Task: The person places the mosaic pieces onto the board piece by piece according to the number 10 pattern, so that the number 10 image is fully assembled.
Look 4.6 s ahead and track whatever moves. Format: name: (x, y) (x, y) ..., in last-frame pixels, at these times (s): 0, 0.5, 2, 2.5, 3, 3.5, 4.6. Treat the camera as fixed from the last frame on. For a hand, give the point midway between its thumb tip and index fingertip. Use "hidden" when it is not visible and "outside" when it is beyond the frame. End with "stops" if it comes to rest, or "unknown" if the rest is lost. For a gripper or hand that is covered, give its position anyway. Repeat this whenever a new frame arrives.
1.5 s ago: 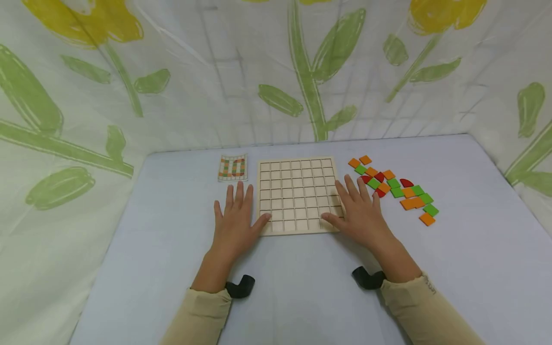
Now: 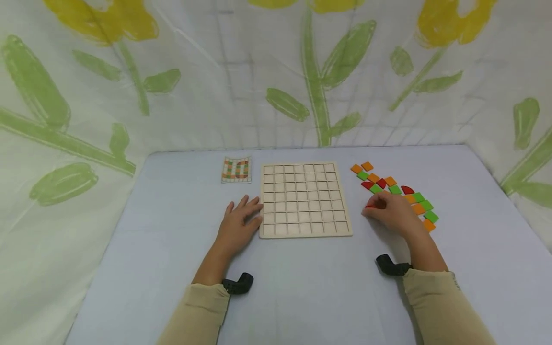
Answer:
red quarter-circle tile: (371, 205) (330, 178) (320, 177) stops
orange square tile: (356, 169) hidden (354, 170) (355, 170) (353, 171) (334, 168) (309, 178)
right hand: (363, 209) (327, 178) (346, 161) (352, 171) (350, 173) (329, 170) (305, 178)

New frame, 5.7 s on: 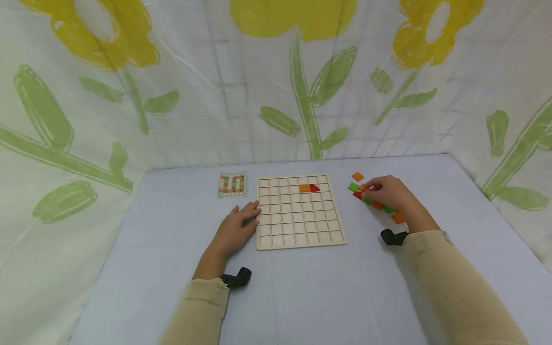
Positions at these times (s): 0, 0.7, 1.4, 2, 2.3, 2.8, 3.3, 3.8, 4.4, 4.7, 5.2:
green square tile: (354, 187) (349, 188) (318, 194) stops
orange square tile: (363, 188) (363, 188) (363, 188) (363, 188) (363, 188) (363, 188) (363, 188) (363, 188) (364, 187) (329, 195) (319, 203)
right hand: (359, 191) (347, 188) (315, 195) (312, 197) (313, 196) (356, 183) (364, 195) (365, 188) (359, 187) (326, 197) (314, 205)

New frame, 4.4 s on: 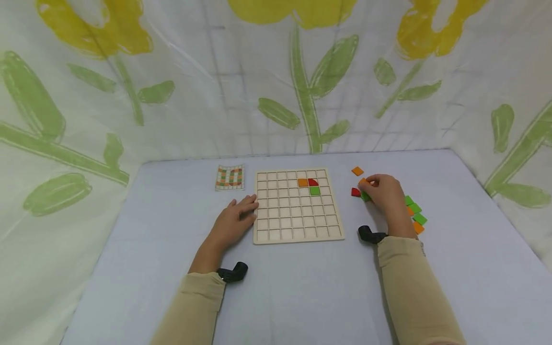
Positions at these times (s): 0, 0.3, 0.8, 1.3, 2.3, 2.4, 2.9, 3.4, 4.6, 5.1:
orange square tile: (363, 183) (327, 190) (317, 198) stops
green square tile: (366, 196) (366, 196) (366, 196) (366, 196) (366, 196) (366, 196) (366, 196) (365, 195) (319, 209) (318, 209)
right hand: (358, 183) (324, 192) (312, 200) (312, 200) (355, 187) (362, 189) (363, 194) (362, 194) (317, 211) (317, 211)

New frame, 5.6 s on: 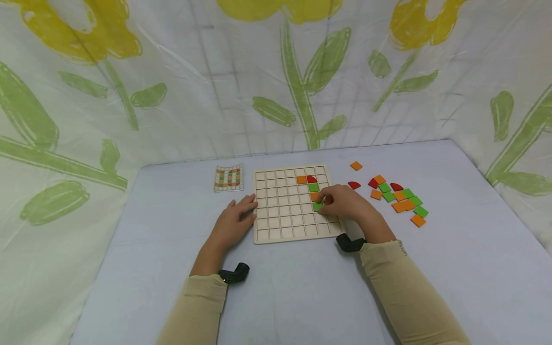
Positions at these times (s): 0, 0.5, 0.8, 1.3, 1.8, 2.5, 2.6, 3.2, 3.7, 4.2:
red quarter-circle tile: (354, 185) (354, 185) (354, 184) (350, 190) (340, 194) (320, 217) stops
right hand: (315, 209) (338, 188) (350, 185) (347, 192) (334, 196) (319, 214) (319, 215) (317, 215) (315, 216) (347, 189)

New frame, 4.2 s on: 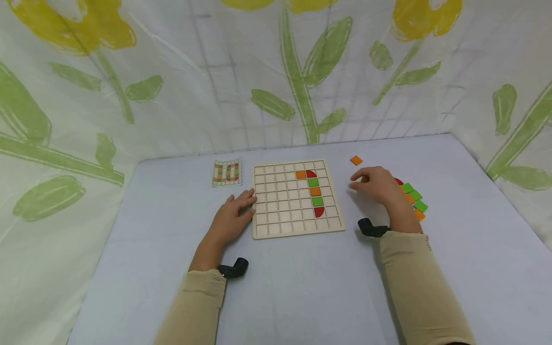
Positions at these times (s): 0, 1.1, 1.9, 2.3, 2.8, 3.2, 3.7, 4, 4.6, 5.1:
orange square tile: hidden (361, 188) (308, 211) stops
red quarter-circle tile: (373, 178) (373, 178) (373, 178) (373, 178) (373, 178) (373, 178) (373, 178) (373, 177) (364, 184) (351, 187)
right hand: (346, 184) (358, 190) (305, 214) (305, 216) (306, 216) (310, 213) (360, 177) (368, 178) (357, 185) (343, 188)

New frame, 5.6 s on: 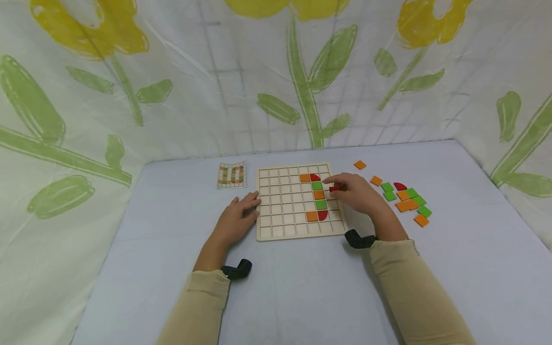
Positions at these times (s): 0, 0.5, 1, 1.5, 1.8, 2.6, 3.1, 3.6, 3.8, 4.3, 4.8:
red quarter-circle tile: (335, 189) (300, 210) (298, 214) stops
green square tile: (387, 187) (387, 187) (387, 187) (387, 187) (387, 187) (387, 187) (387, 185) (386, 183) (384, 183) (360, 189) (357, 189)
right hand: (324, 191) (297, 214) (294, 218) (295, 218) (294, 219) (300, 215) (354, 179) (377, 182) (377, 183) (354, 186) (355, 191)

